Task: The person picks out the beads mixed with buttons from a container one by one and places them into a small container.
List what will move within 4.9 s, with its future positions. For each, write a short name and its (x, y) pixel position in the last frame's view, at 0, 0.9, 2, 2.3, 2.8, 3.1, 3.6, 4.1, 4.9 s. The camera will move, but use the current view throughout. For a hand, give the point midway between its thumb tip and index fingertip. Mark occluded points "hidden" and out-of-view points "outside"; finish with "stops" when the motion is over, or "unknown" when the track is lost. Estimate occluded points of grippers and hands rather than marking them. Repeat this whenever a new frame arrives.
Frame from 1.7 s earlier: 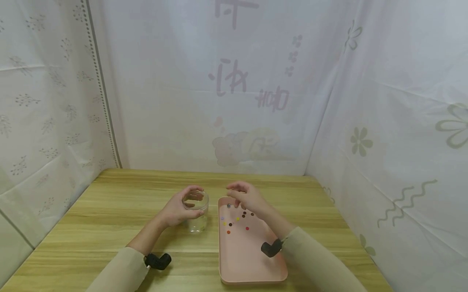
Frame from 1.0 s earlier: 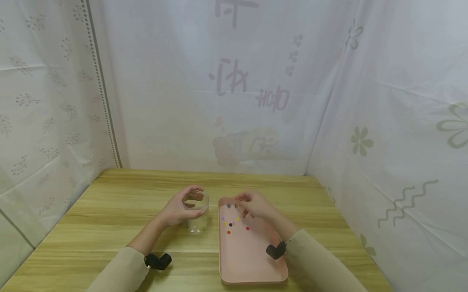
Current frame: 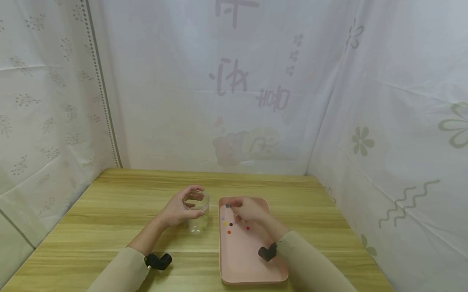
blue-gray bead: (227, 206) (221, 209) (225, 208) (226, 205) (228, 201) (229, 198) (229, 194) (224, 188) (209, 186)
right hand: (238, 208) (231, 212) (231, 211) (232, 207) (234, 203) (236, 200) (235, 195) (230, 190) (215, 188)

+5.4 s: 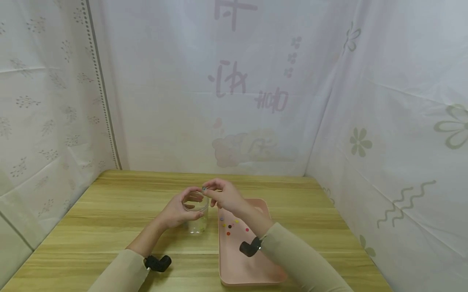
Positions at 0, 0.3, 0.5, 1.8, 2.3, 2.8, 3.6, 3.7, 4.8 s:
blue-gray bead: (204, 188) (200, 191) (197, 194) (193, 232) stops
right hand: (210, 191) (207, 193) (206, 194) (232, 196) (237, 206) (237, 212) (230, 213) stops

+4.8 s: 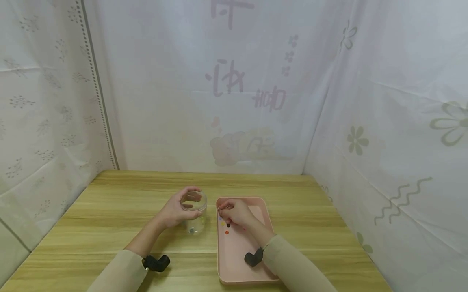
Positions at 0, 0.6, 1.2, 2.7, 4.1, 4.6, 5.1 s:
translucent brown bead: (219, 211) (224, 205) (226, 202) (221, 187) (198, 192) (195, 195) (198, 231)
right hand: (227, 212) (231, 206) (233, 204) (227, 189) (207, 194) (203, 196) (209, 194)

